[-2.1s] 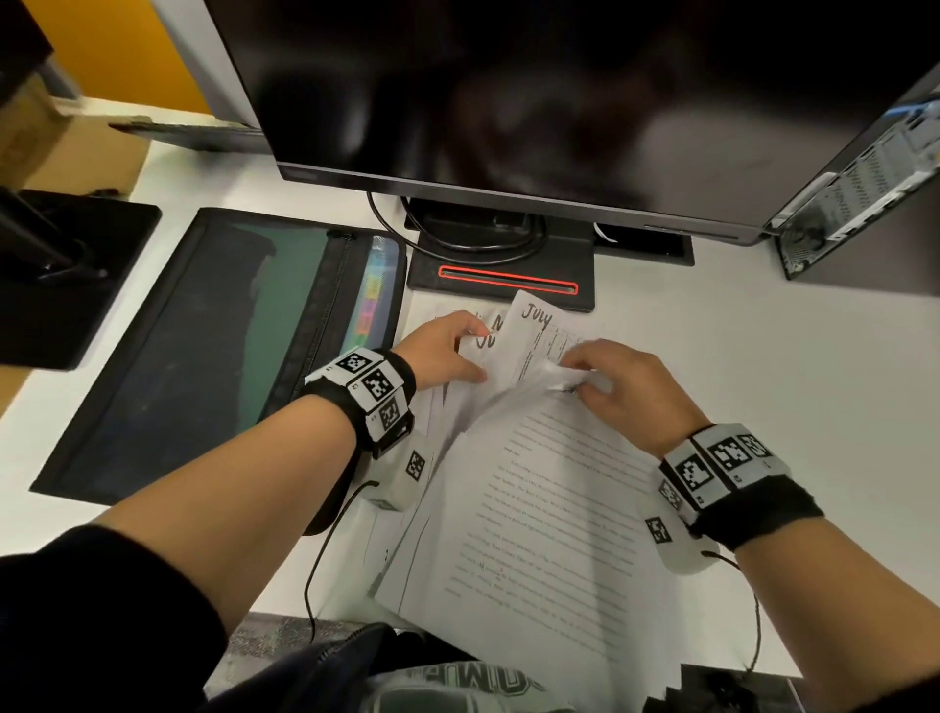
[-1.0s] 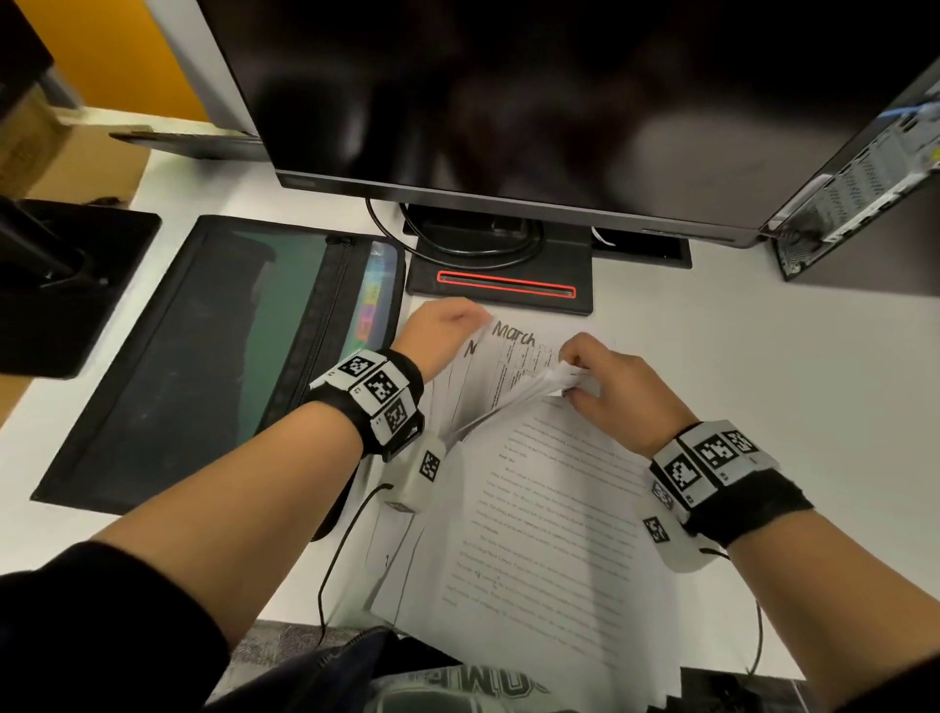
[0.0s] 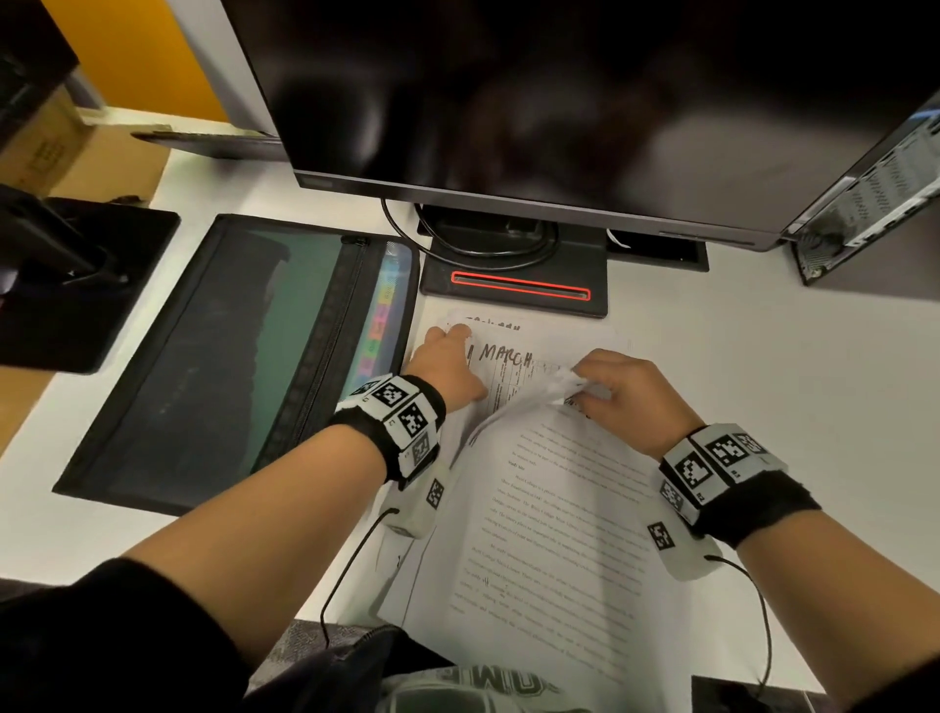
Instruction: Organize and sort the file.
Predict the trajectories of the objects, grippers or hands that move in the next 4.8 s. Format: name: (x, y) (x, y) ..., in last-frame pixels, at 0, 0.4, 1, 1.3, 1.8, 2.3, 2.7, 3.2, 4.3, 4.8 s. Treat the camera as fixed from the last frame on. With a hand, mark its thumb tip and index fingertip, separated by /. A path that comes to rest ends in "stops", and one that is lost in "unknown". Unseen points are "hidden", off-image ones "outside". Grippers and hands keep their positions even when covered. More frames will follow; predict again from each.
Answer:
stack of month-labelled papers: (540, 509) (542, 512) (542, 511) (543, 511) (544, 513) (537, 512) (539, 518) (545, 530) (545, 525) (543, 517)
left hand: (480, 389)/(466, 333) (472, 380)/(485, 335) (490, 355)/(489, 330) (490, 350)/(494, 350) (509, 392)/(512, 375) (463, 355)/(467, 338) (507, 363)/(506, 375) (492, 407)/(471, 339) (500, 381)/(488, 367) (459, 367)/(456, 325)
right hand: (579, 397)/(560, 379) (582, 411)/(569, 404) (581, 407)/(572, 407) (569, 407)/(564, 405) (560, 409)/(553, 406) (564, 417)/(548, 403) (566, 415)/(557, 405) (586, 435)/(557, 431) (574, 427)/(556, 416) (557, 415)/(532, 397)

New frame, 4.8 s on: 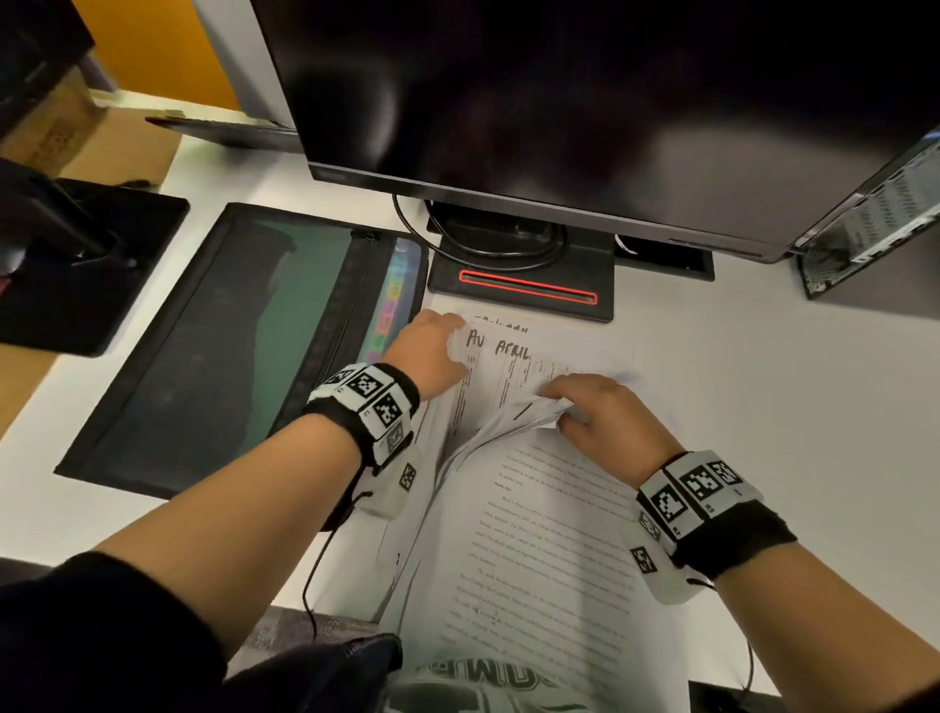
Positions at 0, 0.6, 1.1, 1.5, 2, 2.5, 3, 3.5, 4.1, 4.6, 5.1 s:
printed sheets labelled January: hidden hidden hidden hidden (517, 346) (505, 371) (495, 393) (499, 397) (491, 386) (498, 400) (505, 372)
left hand: (465, 365)/(464, 324) (514, 395)/(503, 361) (505, 396)/(520, 384) (468, 362)/(477, 316) (481, 395)/(485, 360) (475, 362)/(481, 355) (460, 348)/(461, 309) (474, 335)/(478, 329) (500, 373)/(499, 343) (466, 354)/(467, 305) (513, 386)/(501, 394)
right hand: (561, 417)/(538, 399) (567, 425)/(550, 416) (561, 420)/(549, 400) (562, 416)/(541, 388) (571, 416)/(552, 408) (568, 412)/(543, 389) (568, 433)/(563, 427) (572, 436)/(562, 428) (560, 423)/(544, 419) (573, 436)/(555, 432) (568, 431)/(543, 415)

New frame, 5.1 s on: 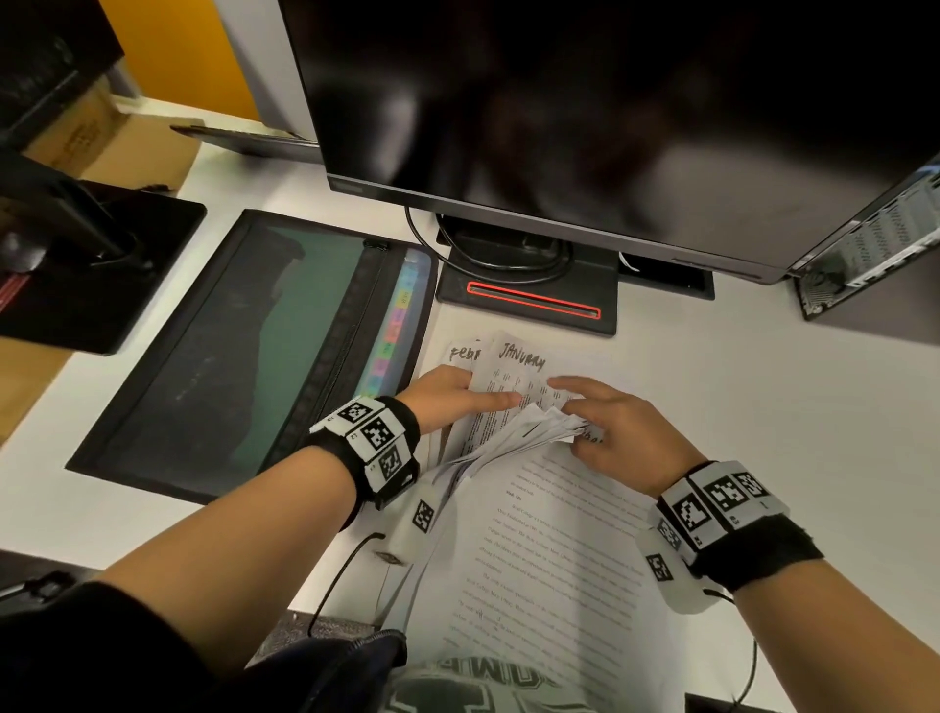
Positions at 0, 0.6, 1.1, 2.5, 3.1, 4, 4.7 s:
black expanding file folder: (264, 354) (264, 354) (264, 354) (264, 354) (268, 357) (203, 367) (213, 375)
stack of month-labelled papers: (543, 537) (539, 510) (529, 482) (467, 600) stops
printed sheets labelled January: (510, 382) (518, 339) (408, 311) (453, 381) (552, 393) (527, 395) (416, 400)
left hand: (518, 396)/(505, 403) (478, 366)/(480, 365) (341, 244)/(345, 238) (366, 308)/(378, 299) (377, 430)/(409, 413) (303, 388)/(286, 316) (246, 342)/(286, 303)
right hand: (570, 442)/(546, 425) (550, 398)/(538, 395) (533, 343)/(523, 345) (515, 394)/(514, 367) (601, 408)/(612, 397) (582, 412)/(587, 394) (478, 417)/(478, 397)

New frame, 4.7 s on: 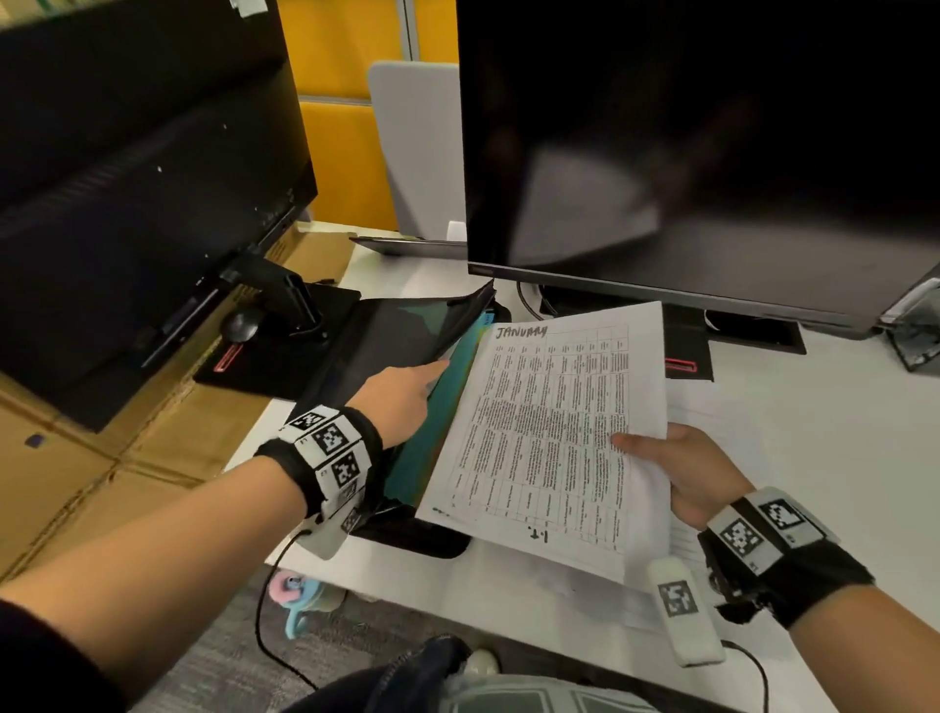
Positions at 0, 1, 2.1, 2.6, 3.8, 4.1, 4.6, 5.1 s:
black expanding file folder: (385, 412) (390, 418) (411, 417) (412, 420) (391, 408) stops
stack of month-labelled papers: (683, 515) (683, 515) (683, 515) (683, 515) (733, 477) (723, 472) (717, 478) (714, 471)
printed sheets labelled January: (551, 431) (516, 416) (471, 417) hidden hidden hidden hidden hidden
left hand: (423, 381)/(447, 354) (435, 402)/(474, 368) (441, 384)/(481, 340) (473, 418)/(506, 373) (559, 405)/(553, 382) (566, 400)/(561, 380) (564, 401)/(579, 396) (561, 400)/(573, 395)
right hand: (610, 442)/(606, 428) (544, 410)/(545, 404) (476, 421)/(472, 420) (521, 428)/(514, 427) (682, 468)/(665, 411) (666, 447)/(653, 404) (665, 438)/(649, 422) (660, 442)/(644, 401)

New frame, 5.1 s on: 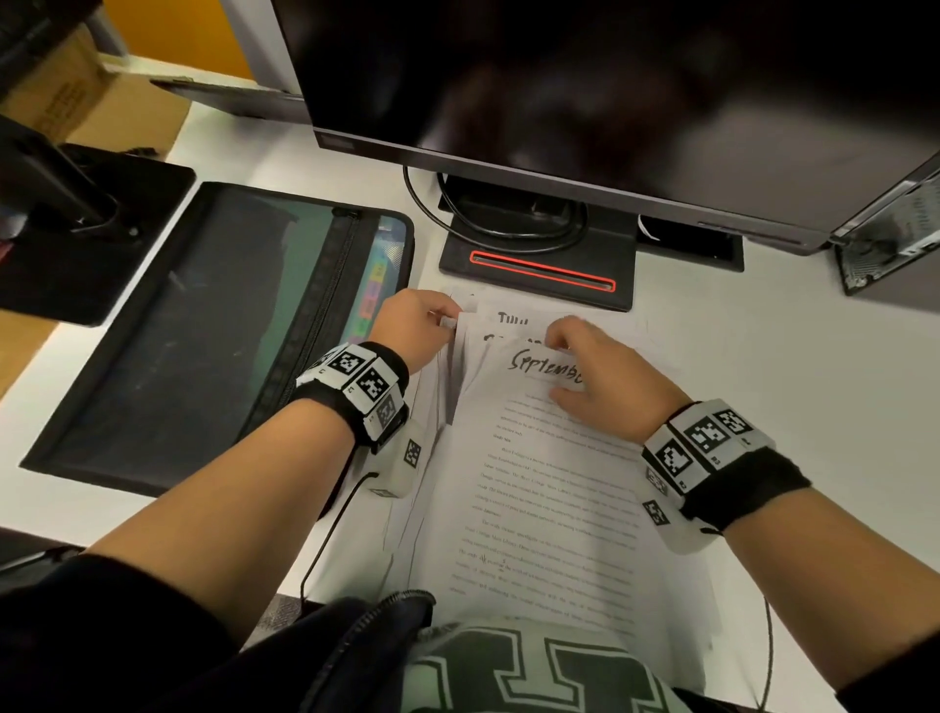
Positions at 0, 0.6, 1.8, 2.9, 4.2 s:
stack of month-labelled papers: (549, 482) (549, 485) (550, 499) (562, 505) (542, 476)
printed sheets labelled February: hidden hidden (503, 343) (509, 327) (453, 183)
left hand: (445, 326)/(460, 320) (438, 318)/(439, 281) (479, 339)/(476, 309) (489, 346)/(487, 356) (382, 88)/(382, 50)
right hand: (550, 384)/(538, 332) (562, 376)/(549, 359) (556, 400)/(547, 386) (582, 394)/(565, 374) (559, 351)/(546, 332)

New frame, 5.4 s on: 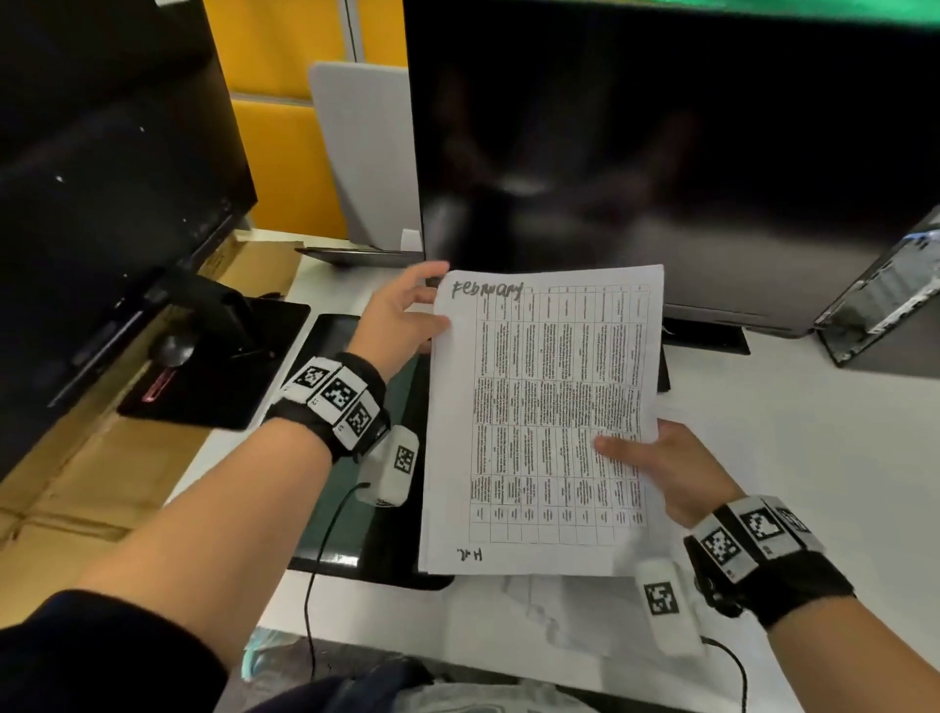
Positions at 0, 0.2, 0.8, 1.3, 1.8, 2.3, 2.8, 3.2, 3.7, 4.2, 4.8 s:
black expanding file folder: (350, 492) (350, 492) (350, 492) (350, 492) (360, 432) (347, 429) (351, 432) (351, 434) (360, 438) (381, 431) (375, 423)
printed sheets labelled February: (543, 420) (535, 437) (557, 393) (621, 430) (617, 441) (611, 437) (586, 433) (542, 447) (531, 407) (508, 463) (462, 419)
left hand: (446, 318)/(449, 270) (429, 316)/(426, 278) (479, 415)/(469, 386) (474, 498)/(472, 455) (456, 453)/(425, 444) (433, 452)/(402, 384) (408, 430)/(381, 403) (371, 410)/(394, 399) (375, 407)/(393, 394) (383, 413)/(407, 396) (385, 415)/(404, 399)
right hand: (591, 440)/(592, 420) (582, 453)/(588, 433) (602, 424)/(599, 413) (657, 461)/(662, 446) (654, 474)/(656, 457) (652, 470)/(656, 454) (621, 466)/(618, 450) (580, 477)/(575, 459) (574, 444)/(565, 431) (565, 496)/(547, 487) (481, 427)/(485, 419)

